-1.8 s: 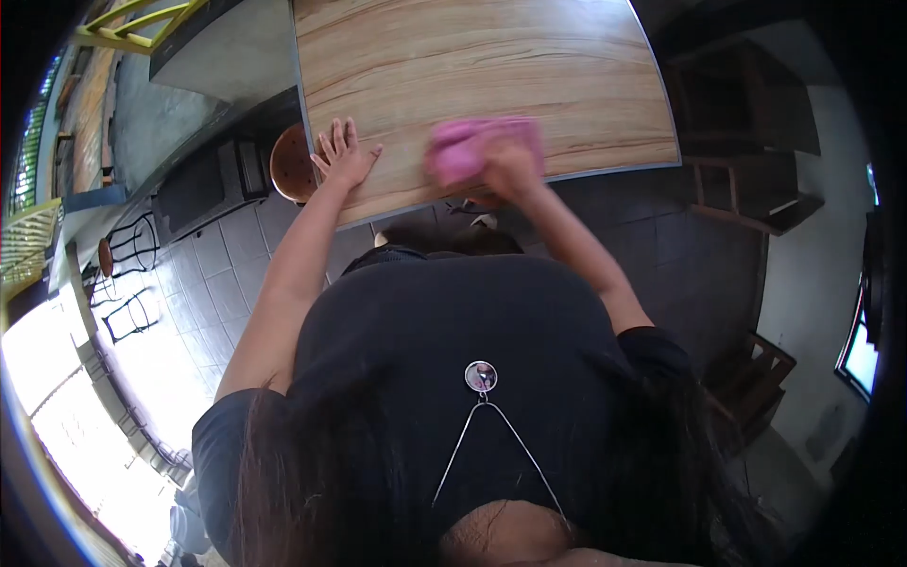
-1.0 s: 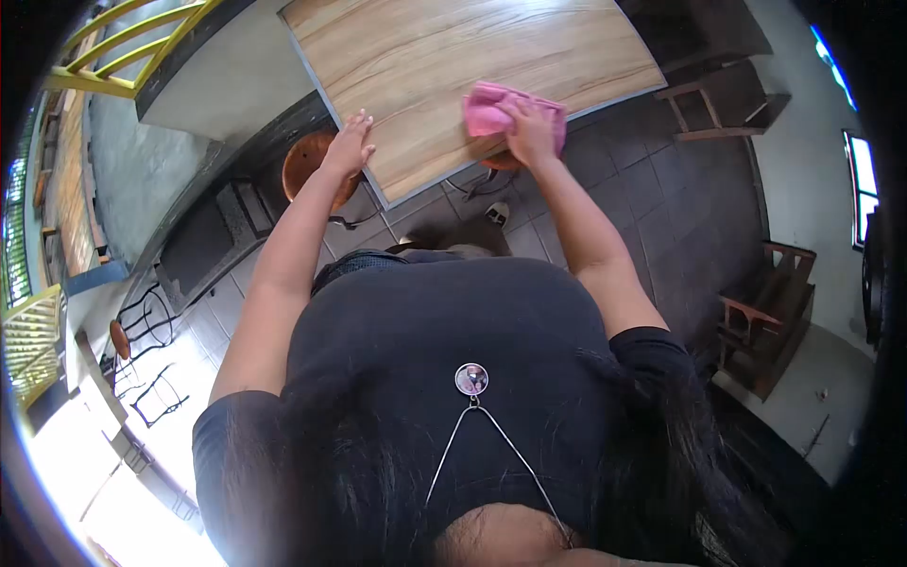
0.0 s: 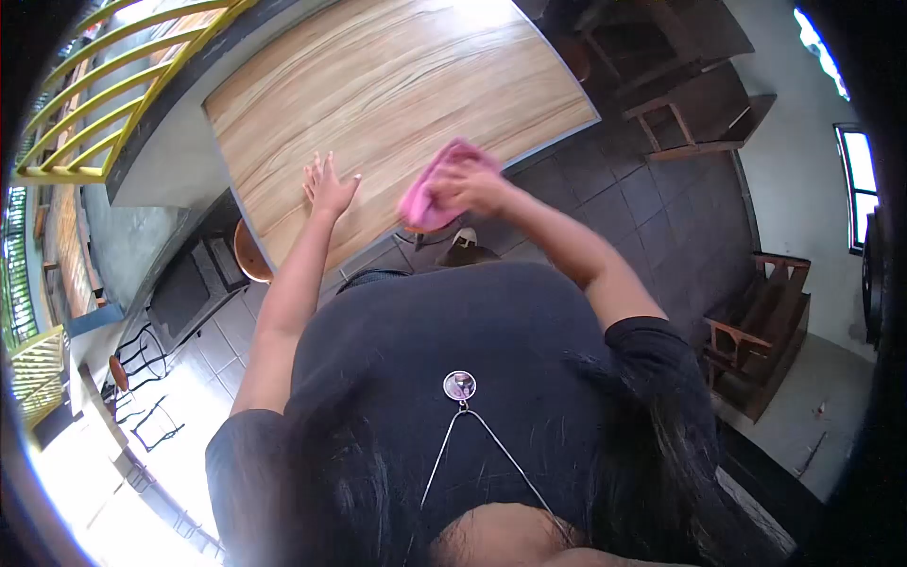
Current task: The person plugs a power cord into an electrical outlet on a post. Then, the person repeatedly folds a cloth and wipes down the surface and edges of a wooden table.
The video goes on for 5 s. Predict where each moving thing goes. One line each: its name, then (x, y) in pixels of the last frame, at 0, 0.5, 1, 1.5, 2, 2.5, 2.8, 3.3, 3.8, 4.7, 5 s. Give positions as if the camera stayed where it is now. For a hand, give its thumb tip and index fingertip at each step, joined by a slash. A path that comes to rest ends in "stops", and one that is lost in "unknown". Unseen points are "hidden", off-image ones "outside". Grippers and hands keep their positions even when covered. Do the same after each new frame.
pink cleaning cloth: (445, 184) (457, 159) (602, 103) (570, 96) (460, 167) (541, 108) (428, 155) (328, 224) (266, 200) (304, 243) (287, 212)
right hand: (458, 206)/(443, 205) (466, 172)/(455, 167) (589, 108)/(593, 92) (581, 95)/(578, 86) (460, 190)/(444, 173) (530, 122)/(523, 104) (410, 174)/(397, 152) (363, 254)/(333, 237) (294, 209)/(269, 206) (330, 254)/(304, 252) (314, 222)/(293, 228)

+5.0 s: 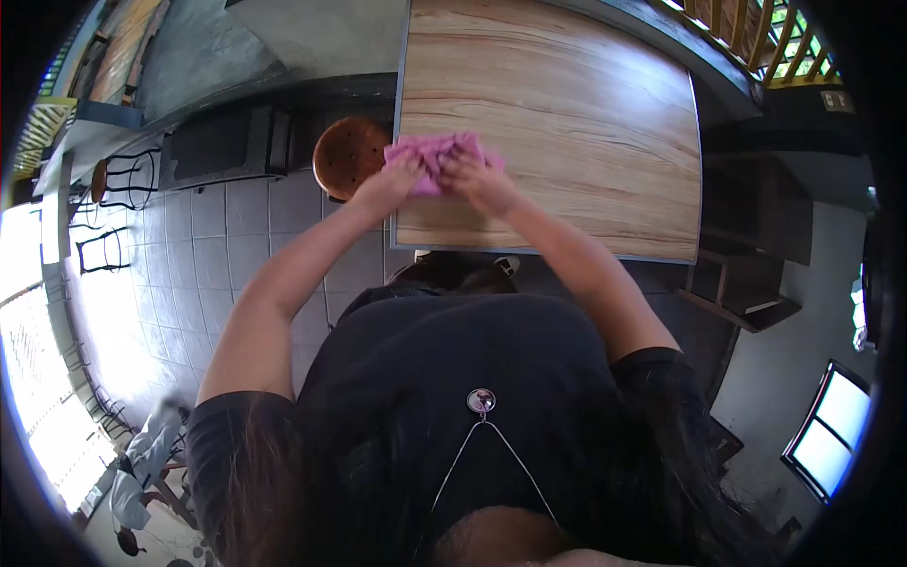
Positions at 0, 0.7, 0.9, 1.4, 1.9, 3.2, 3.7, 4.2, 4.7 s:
pink cleaning cloth: (439, 160) (459, 141) (473, 130) (594, 138) (653, 204) (666, 63) (687, 79) (680, 75) (683, 89)
left hand: (404, 184)/(423, 163) (427, 164)/(444, 146) (443, 146)/(459, 131) (558, 153)/(571, 141) (581, 160)/(583, 133) unknown
right hand: (461, 190)/(437, 180) (474, 176)/(456, 157) (487, 166)/(472, 144) (600, 170)/(588, 153) (643, 235)/(651, 206) (662, 64)/(662, 54) (681, 76)/(683, 72) (679, 79)/(679, 68) (677, 93)/(678, 79)

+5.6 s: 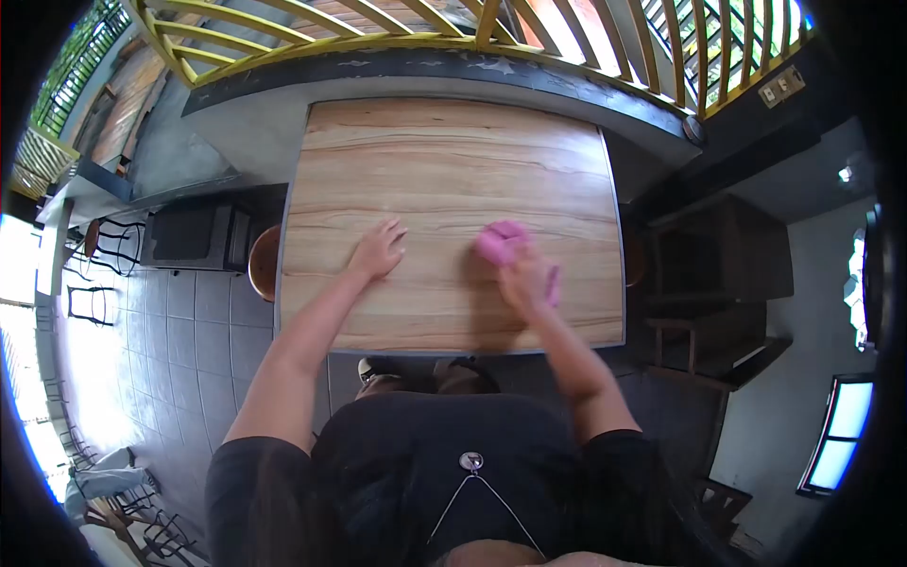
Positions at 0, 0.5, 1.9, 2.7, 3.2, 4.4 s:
pink cleaning cloth: (516, 258) (549, 298) (593, 311) (474, 250) (443, 197) (427, 117)
left hand: (401, 255)/(405, 229) (331, 324)/(327, 289) (368, 255)/(352, 230) (395, 239)/(379, 212) (397, 240)/(380, 213) (323, 205)/(309, 180)
right hand: (507, 267)/(510, 252) (537, 293)/(548, 282) (579, 321)/(587, 300) (474, 260)/(460, 247) (435, 205)/(425, 189) (417, 112)/(423, 107)

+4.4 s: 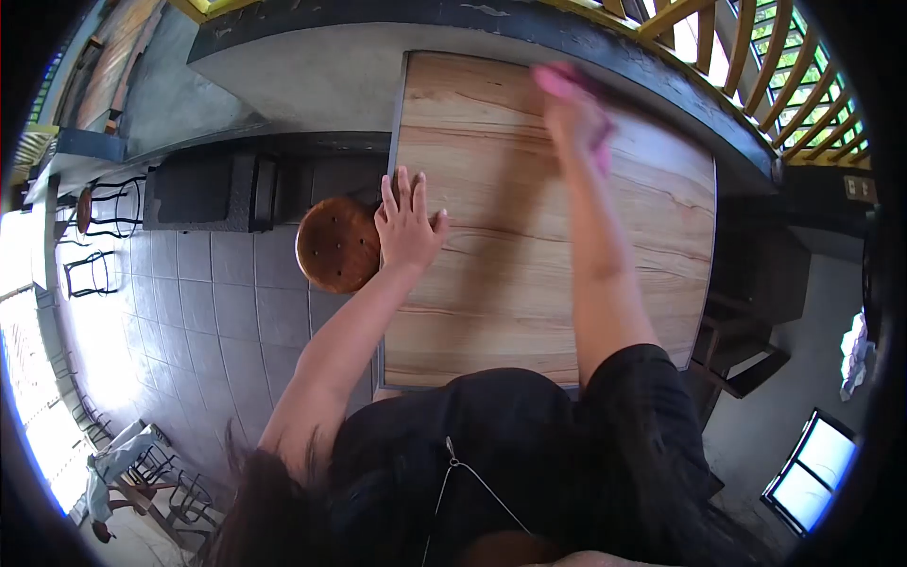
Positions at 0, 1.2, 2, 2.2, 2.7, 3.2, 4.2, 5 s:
pink cleaning cloth: (572, 111) (483, 131) (565, 228) (462, 356) (646, 355) (489, 451) (352, 296) (411, 91)
left hand: (438, 212)/(418, 175) (439, 213)/(414, 173) (362, 340)/(349, 321) (401, 343)/(389, 320) (435, 378)/(419, 355) (502, 475)/(476, 426) (349, 310)/(345, 273) (409, 76)/(412, 75)
right hand: (563, 100)/(567, 94) (474, 148)/(460, 122) (544, 236)/(536, 219) (455, 368)/(434, 362) (637, 356)/(640, 341) (494, 461)/(474, 442) (402, 259)/(400, 228) (450, 191)/(464, 152)

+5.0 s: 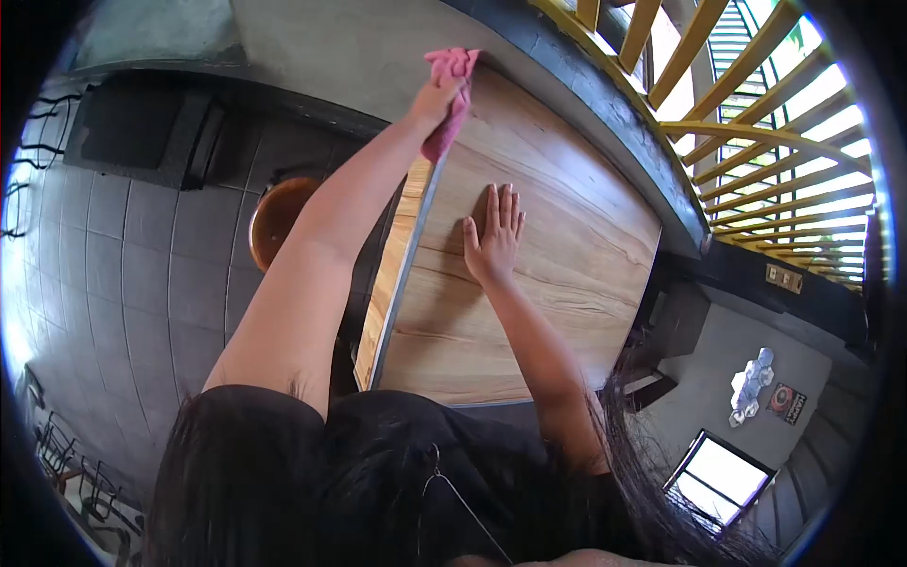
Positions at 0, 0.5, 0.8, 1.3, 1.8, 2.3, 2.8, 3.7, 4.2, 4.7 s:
pink cleaning cloth: (449, 96) (420, 152) (429, 140) (420, 145) (382, 272) (359, 331) (349, 377) (372, 377) (447, 382) (482, 390)
left hand: (461, 83)/(451, 78) (427, 142)/(419, 127) (433, 145)/(430, 119) (425, 136)/(425, 115) (380, 282)/(385, 250) (358, 344)/(355, 314) (346, 383)/(337, 362) (339, 424)/(339, 400) (384, 422)/(394, 405) (499, 374)/(518, 355)

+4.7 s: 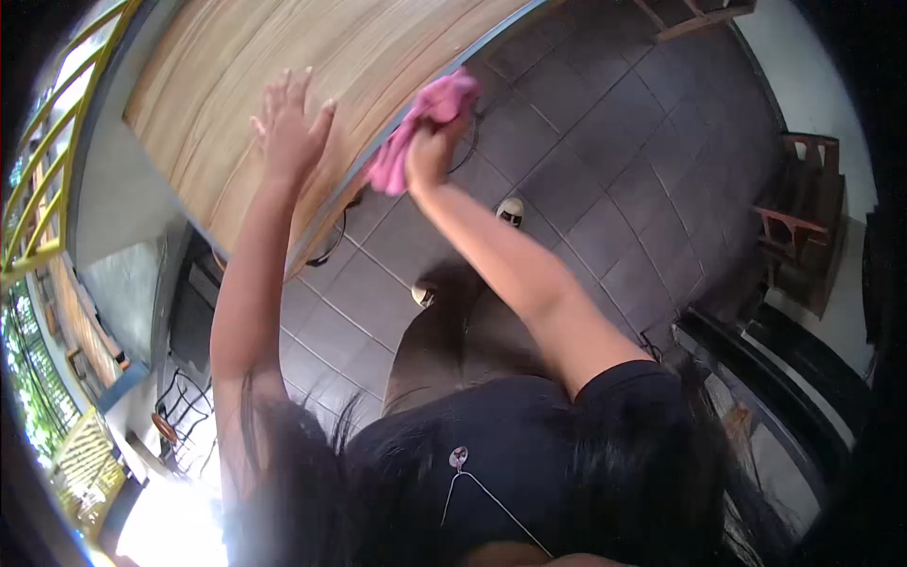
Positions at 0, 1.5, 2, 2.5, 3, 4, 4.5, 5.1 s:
pink cleaning cloth: (422, 128) (538, 26) outside outside outside outside outside outside
left hand: (330, 106)/(309, 73) (334, 90)/(300, 62) outside outside outside outside outside (285, 56)/(242, 69)
right hand: (426, 115)/(457, 92) (537, 11)/(555, 20) outside outside outside outside outside outside

